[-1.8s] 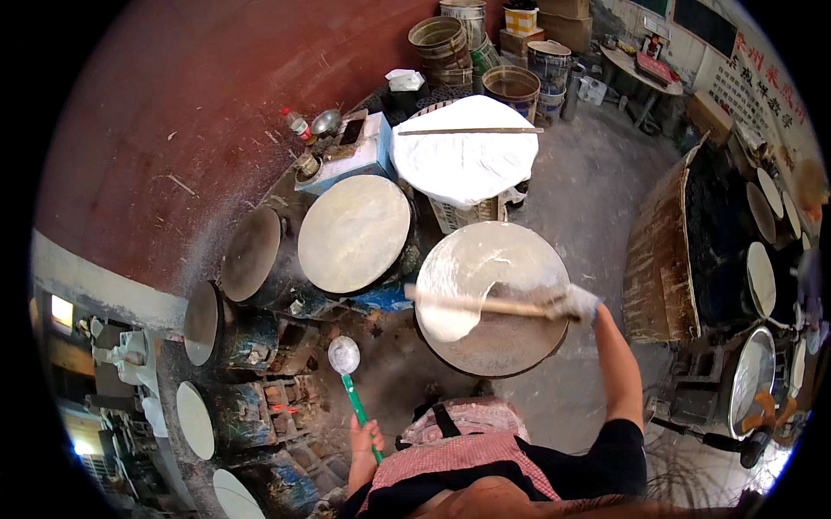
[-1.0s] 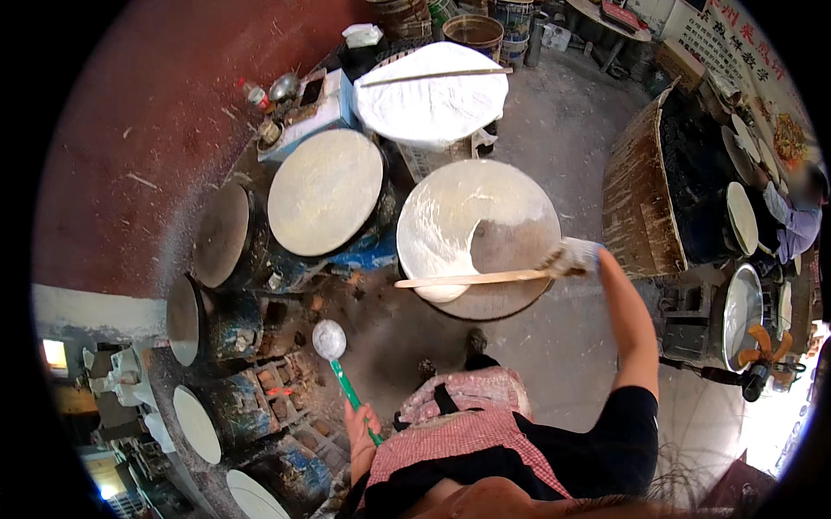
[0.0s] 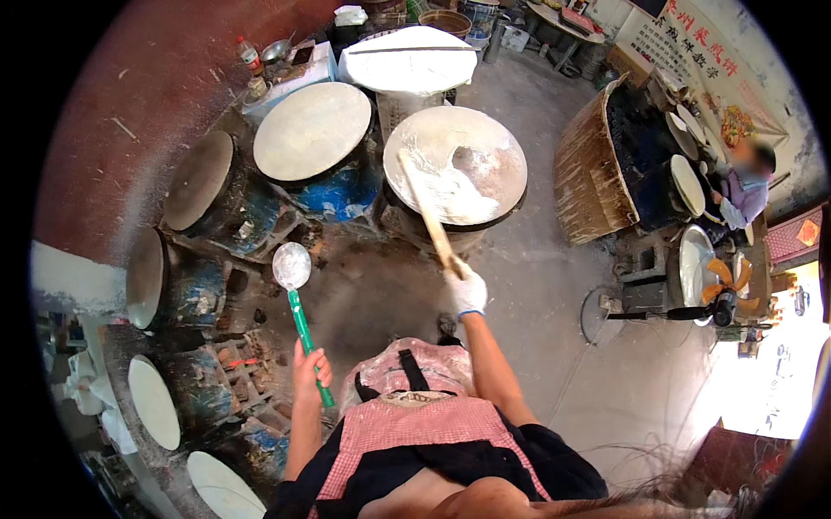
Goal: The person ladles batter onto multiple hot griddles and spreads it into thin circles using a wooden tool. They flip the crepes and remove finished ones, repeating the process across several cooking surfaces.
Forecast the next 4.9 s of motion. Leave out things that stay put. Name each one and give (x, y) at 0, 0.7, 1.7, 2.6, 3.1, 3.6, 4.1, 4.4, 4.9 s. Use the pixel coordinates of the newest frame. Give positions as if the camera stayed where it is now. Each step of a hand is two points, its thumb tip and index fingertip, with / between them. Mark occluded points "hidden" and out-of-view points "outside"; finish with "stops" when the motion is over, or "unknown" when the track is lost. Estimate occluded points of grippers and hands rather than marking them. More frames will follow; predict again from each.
metal ladle with green handle: (300, 318) (320, 296) (348, 289) (340, 258) (423, 201) (393, 251) (315, 321) (297, 361) (308, 401)
long flat wooden spreader: (430, 217) (455, 208) (470, 166) (479, 187) (485, 219) (468, 188) (472, 222) (403, 290) (412, 271)
left hand: (318, 351)/(307, 334) (333, 331)/(326, 309) (361, 322)/(353, 302) (347, 286)/(345, 270) (438, 223)/(429, 217) (387, 280)/(401, 270) (317, 347)/(327, 333) (307, 388)/(314, 372) (323, 419)/(324, 403)
right hand: (457, 273)/(461, 260) (480, 259)/(485, 249) (488, 213)/(490, 208) (514, 229)/(516, 220) (501, 269)/(507, 260) (502, 273)/(515, 256) (504, 281)/(511, 267) (432, 272)/(433, 272) (440, 263)/(445, 262)

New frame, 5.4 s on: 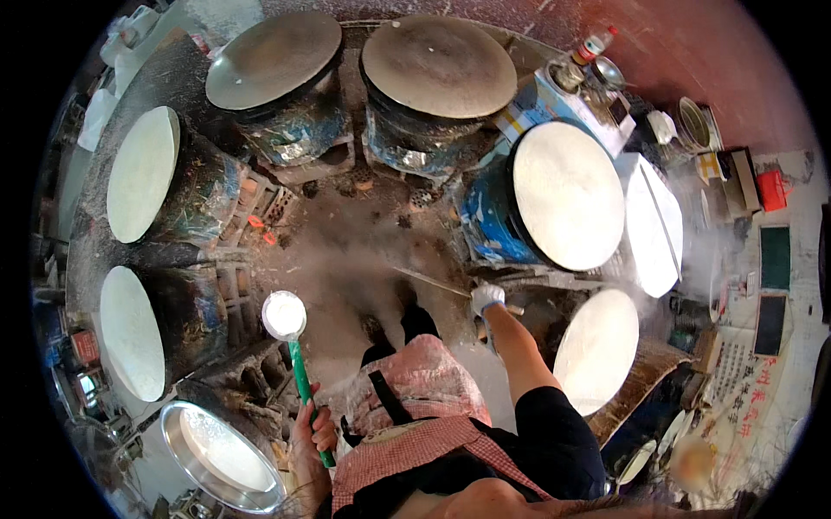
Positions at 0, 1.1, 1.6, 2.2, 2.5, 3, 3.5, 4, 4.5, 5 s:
metal ladle with green handle: (300, 371) (284, 321) (256, 434) (268, 461) (242, 490) hidden (189, 507) (148, 359) (240, 72) (252, 52)
long flat wooden spreader: (448, 287) (411, 259) (243, 314) (227, 431) (226, 441) hidden (179, 442) (190, 301) (370, 64) (332, 30)
left hand: (303, 403)/(313, 387) (302, 349)/(305, 331) (283, 443)/(274, 431) (277, 457)/(280, 456) (246, 490)/(246, 486) unknown
right hand: (477, 298)/(479, 298) (465, 259)/(474, 260) (296, 281)/(283, 268) (221, 406)/(218, 394) (231, 418)/(221, 407) (138, 469)/(126, 464) (207, 425)/(203, 409) (250, 307)/(260, 289) (420, 122)/(430, 109) (357, 77)/(361, 68)

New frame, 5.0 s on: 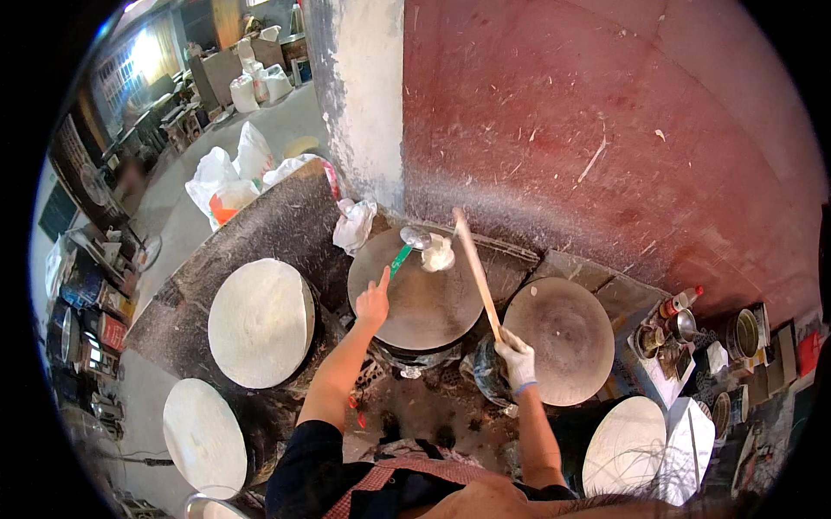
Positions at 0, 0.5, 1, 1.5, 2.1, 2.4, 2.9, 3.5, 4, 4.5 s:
metal ladle with green handle: (399, 261) (353, 304) (318, 374) (328, 375) (323, 392) (322, 395) (319, 399) (314, 410) (313, 418) (318, 431)
long flat wooden spreader: (480, 279) (424, 269) (468, 271) (413, 275) (451, 257) (416, 286) (427, 270) (397, 261) (389, 276) (391, 292)
left hand: (381, 294)/(386, 264) (353, 338)/(349, 312) (325, 404)/(317, 382) (339, 409)/(327, 390) (341, 423)/(328, 407) (340, 422)/(326, 408) (341, 429)/(322, 415) (337, 439)/(319, 431) (336, 446)/(318, 435) (344, 458)/(325, 449)
right hand: (494, 341)/(498, 329) (438, 308)/(444, 300) (452, 317)/(454, 310) (436, 317)/(436, 310) (472, 293)/(471, 288) (466, 304)/(460, 298) (469, 291)/(463, 284) (443, 276)/(436, 270) (441, 282)/(433, 276) (450, 287)/(439, 281)

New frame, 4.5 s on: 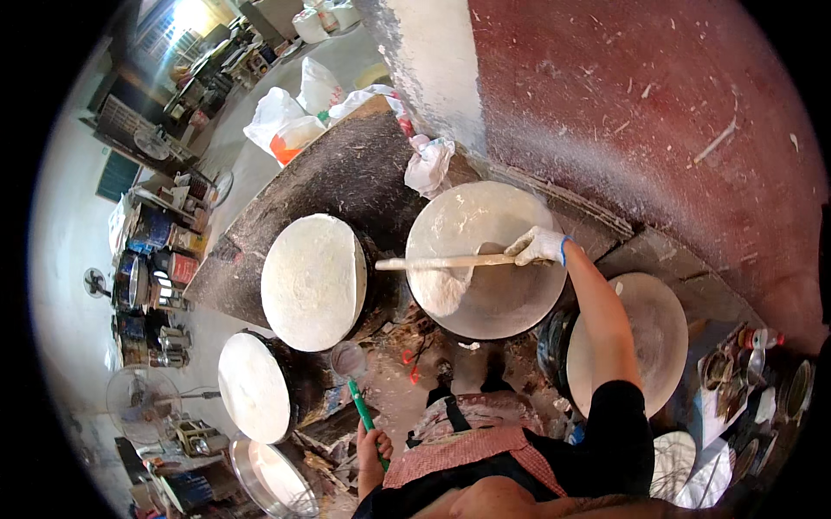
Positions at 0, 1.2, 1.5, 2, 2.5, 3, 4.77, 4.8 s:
metal ladle with green handle: (358, 400) (322, 400) (331, 393) (340, 388) (354, 380) (347, 383) (401, 370) (399, 372)
long flat wooden spreader: (454, 262) (459, 319) (474, 306) (496, 324) (551, 279) (542, 289) (479, 309) (488, 314)
left hand: (377, 431)/(363, 415) (329, 432)/(323, 407) (338, 427)/(332, 402) (347, 424)/(342, 398) (355, 417)/(350, 392) (352, 417)/(347, 394) (388, 397)/(403, 383) (384, 398)/(401, 386)
right hand: (524, 266)/(512, 254) (470, 376)/(478, 363) (489, 365)/(500, 353) (506, 379)/(514, 365) (546, 336)/(554, 326) (541, 330)/(545, 318) (497, 401)/(515, 390) (497, 399)/(518, 388)

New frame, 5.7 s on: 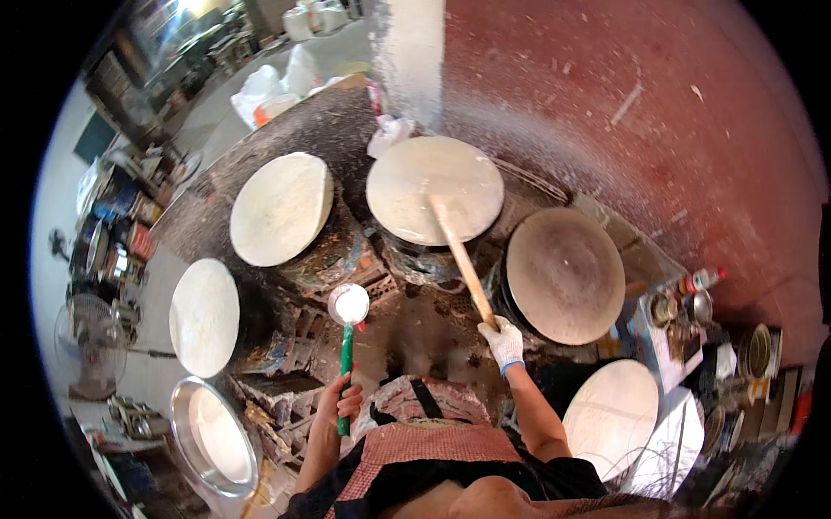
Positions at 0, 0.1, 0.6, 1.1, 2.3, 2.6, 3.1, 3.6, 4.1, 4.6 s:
metal ladle with green handle: (347, 352) (341, 361) (290, 416) (235, 453) (118, 468) (163, 462) (173, 378) (448, 308) (571, 252) (561, 204)
long flat wooden spreader: (464, 263) (468, 261) (352, 304) (229, 413) (124, 407) (193, 408) (233, 352) (512, 355) (592, 328) (601, 306)
left hand: (342, 375)/(354, 364) (339, 384)/(348, 373) (298, 431)/(301, 426) (248, 462)/(248, 458) (135, 481)/(130, 473) (178, 479)/(175, 469) (186, 408)/(184, 390) (431, 318)/(450, 321) (544, 269)/(558, 248) (543, 232)/(547, 205)
right hand: (482, 328)/(490, 324) (488, 319)/(502, 314) (414, 349)/(416, 335) (246, 401)/(251, 391) (164, 406)/(159, 399) (226, 412)/(226, 401) (290, 398)/(298, 384) (528, 433)/(536, 432) (563, 382)/(576, 373) (569, 339)/(577, 337)

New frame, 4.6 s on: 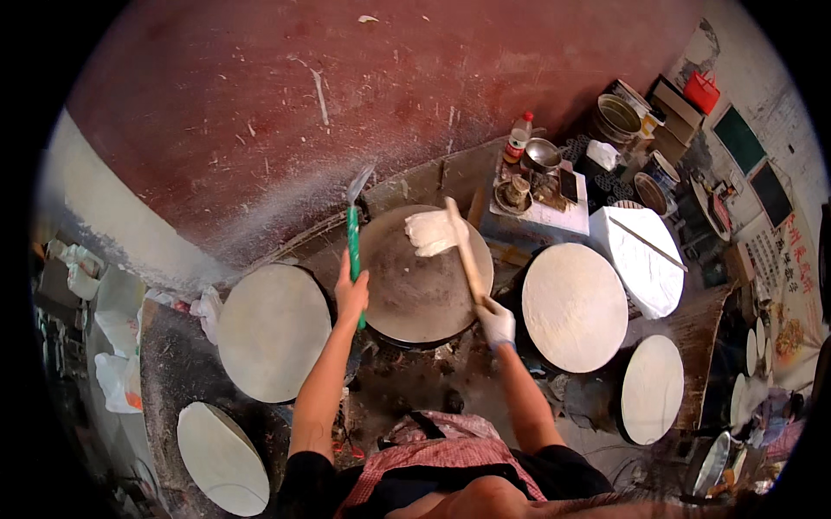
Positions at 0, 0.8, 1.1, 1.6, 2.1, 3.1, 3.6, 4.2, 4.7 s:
metal ladle with green handle: (353, 239) (340, 367) (345, 370) (347, 382) (344, 391) (338, 416) (341, 430) (346, 432) (343, 446)
long flat wooden spreader: (467, 257) (424, 259) (446, 253) (399, 266) (428, 248) (391, 257) (390, 268) (422, 292) (436, 305)
left hand: (364, 275)/(345, 251) (352, 398)/(336, 378) (358, 399)/(341, 381) (371, 409)/(348, 391) (372, 423)/(351, 407) (368, 441)/(347, 430) (369, 452)/(347, 442) (378, 452)/(354, 444) (374, 467)/(350, 457)
right hand: (476, 305)/(479, 296) (439, 306)/(443, 296) (467, 299)/(469, 288) (444, 300)/(441, 289) (466, 274)/(460, 266) (445, 260)/(437, 257) (453, 260)/(445, 257) (484, 269)/(471, 266) (505, 283)/(492, 281)

